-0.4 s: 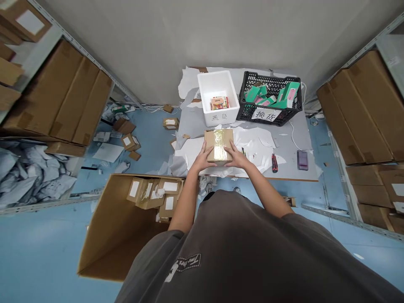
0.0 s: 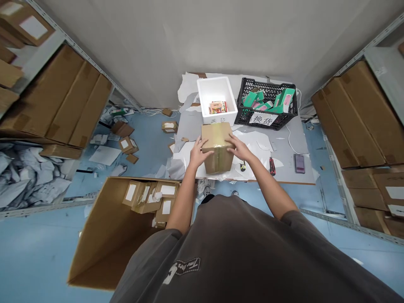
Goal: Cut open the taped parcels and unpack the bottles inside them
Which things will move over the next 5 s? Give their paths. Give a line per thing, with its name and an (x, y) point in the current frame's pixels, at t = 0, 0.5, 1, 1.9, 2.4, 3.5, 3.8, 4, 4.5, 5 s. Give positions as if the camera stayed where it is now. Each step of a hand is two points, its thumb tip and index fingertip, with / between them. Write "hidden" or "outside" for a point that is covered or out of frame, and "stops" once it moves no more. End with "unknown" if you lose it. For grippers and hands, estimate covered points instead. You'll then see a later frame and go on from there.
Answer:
taped cardboard parcel with white labels: (217, 147) (215, 144) (213, 137) (217, 144) (218, 152) (215, 146) (214, 149) (216, 150) stops
yellow and black utility knife: (243, 166) (243, 166) (243, 166) (243, 166) (243, 166) (243, 166) (242, 159) (244, 154) (253, 148) (212, 136)
left hand: (213, 151)/(208, 139) (212, 146)/(201, 135) (210, 157)/(208, 147) (215, 156)/(210, 145) (208, 140)/(203, 134) (216, 166)/(210, 151) (216, 169)/(209, 155) (217, 169)/(211, 155) (219, 164)/(213, 151) (216, 158)/(208, 138)
right hand: (227, 150)/(223, 140) (223, 146)/(224, 133) (224, 155)/(222, 145) (224, 156)/(225, 142) (223, 141)/(224, 128) (245, 158)/(245, 157) (241, 160)/(243, 159) (244, 157)/(245, 155) (248, 146)/(253, 146) (215, 139)/(215, 137)

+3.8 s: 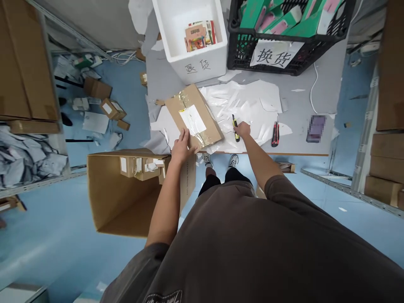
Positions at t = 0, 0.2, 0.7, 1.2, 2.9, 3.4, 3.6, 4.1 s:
yellow and black utility knife: (235, 129) (237, 123) (242, 120) (181, 103) (212, 142) (229, 143) (240, 150) (231, 135)
left hand: (197, 147)/(188, 128) (199, 147)/(191, 128) (199, 142)/(191, 124) (195, 134)/(183, 103) (200, 130)/(180, 108) (200, 133)/(179, 117) (207, 146)/(209, 127) (212, 148)/(218, 131)
right hand: (235, 129)/(237, 127) (238, 125)/(240, 122) (239, 114)/(248, 114) (191, 105)/(193, 100) (223, 150)/(220, 144) (235, 146)/(230, 141) (239, 147)/(237, 141) (221, 125)/(228, 127)

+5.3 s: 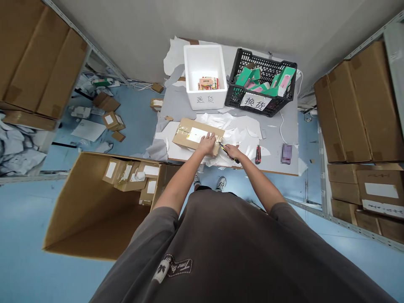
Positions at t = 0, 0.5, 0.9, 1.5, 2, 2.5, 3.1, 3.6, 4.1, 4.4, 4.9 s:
taped cardboard parcel with white labels: (198, 137) (198, 137) (198, 136) (198, 139) (197, 139) (197, 139) (197, 140) (195, 136) (182, 130) (182, 133) (176, 135)
yellow and black utility knife: (227, 151) (234, 156) (228, 147) (229, 145) (229, 145) (228, 142) (238, 144) (224, 136) (211, 128) (201, 137) (204, 139)
left hand: (212, 158)/(216, 139) (212, 143)/(217, 132) (214, 141)/(219, 132) (213, 143)/(218, 137) (212, 142)/(217, 138) (212, 143)/(217, 140) (214, 141)/(216, 137) (185, 137)/(184, 126) (177, 137)/(169, 132) (184, 147)/(174, 143) (185, 152)/(192, 141)
right hand: (220, 146)/(226, 151) (229, 148)/(230, 155) (227, 147)/(227, 146) (226, 147)/(226, 144) (226, 147)/(226, 144) (226, 145)/(226, 142) (235, 141)/(236, 143) (215, 135)/(223, 135) (199, 130)/(208, 130) (190, 139)/(199, 136) unknown

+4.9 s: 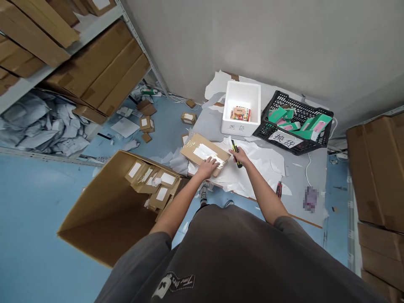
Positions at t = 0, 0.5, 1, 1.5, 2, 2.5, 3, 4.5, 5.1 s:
taped cardboard parcel with white labels: (205, 155) (205, 154) (206, 156) (206, 155) (207, 154) (206, 154) (206, 156) (217, 157) (220, 152)
yellow and black utility knife: (229, 165) (232, 169) (232, 180) (228, 187) (238, 174) (235, 167) (234, 165) (239, 158) (230, 158)
left hand: (209, 172)/(217, 164) (211, 173)/(220, 161) (209, 176)/(219, 162) (214, 174)/(223, 160) (220, 164)/(227, 152) (220, 159)/(224, 154) (220, 159)/(224, 156) (210, 168)/(201, 156) (211, 163)/(209, 160)

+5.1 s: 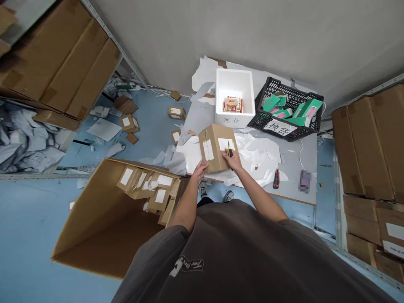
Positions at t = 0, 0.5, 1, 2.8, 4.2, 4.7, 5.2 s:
taped cardboard parcel with white labels: (218, 148) (211, 152) (215, 150) (213, 153) stops
yellow and black utility knife: (230, 154) (234, 163) (234, 167) hidden (241, 172) (235, 177) (242, 170)
left hand: (210, 160)/(206, 157) (209, 162)/(206, 160) (206, 161)/(209, 163) (210, 157)/(197, 143) (218, 174)/(227, 160) (218, 173)/(226, 158) (224, 161)/(231, 149)
right hand: (223, 153)/(226, 154) (228, 159)/(233, 162) (230, 161)/(230, 163) unknown

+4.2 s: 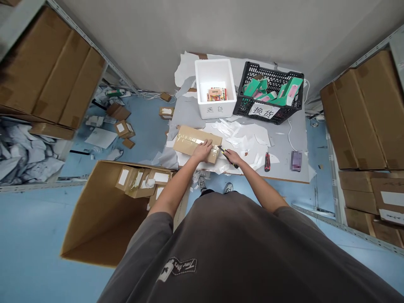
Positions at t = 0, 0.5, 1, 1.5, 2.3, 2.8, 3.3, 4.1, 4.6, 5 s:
yellow and black utility knife: (228, 157) (223, 163) (229, 156) (226, 149) (235, 151) (226, 142) (221, 142) (223, 153) (224, 160) (225, 157)
left hand: (206, 163)/(214, 148) (207, 162)/(213, 146) (211, 149)/(216, 137) (211, 145)/(214, 141) (212, 144)/(214, 141) (186, 146)/(180, 138) (190, 154)/(183, 147) (204, 163)/(204, 153) (205, 165)/(210, 152) (206, 166)/(210, 150)
right hand: (224, 152)/(224, 156) (220, 158)/(221, 162) (228, 154)/(227, 156) (225, 151)/(225, 149) (229, 149)/(231, 151) (217, 142)/(224, 141) (210, 146)/(218, 145) unknown

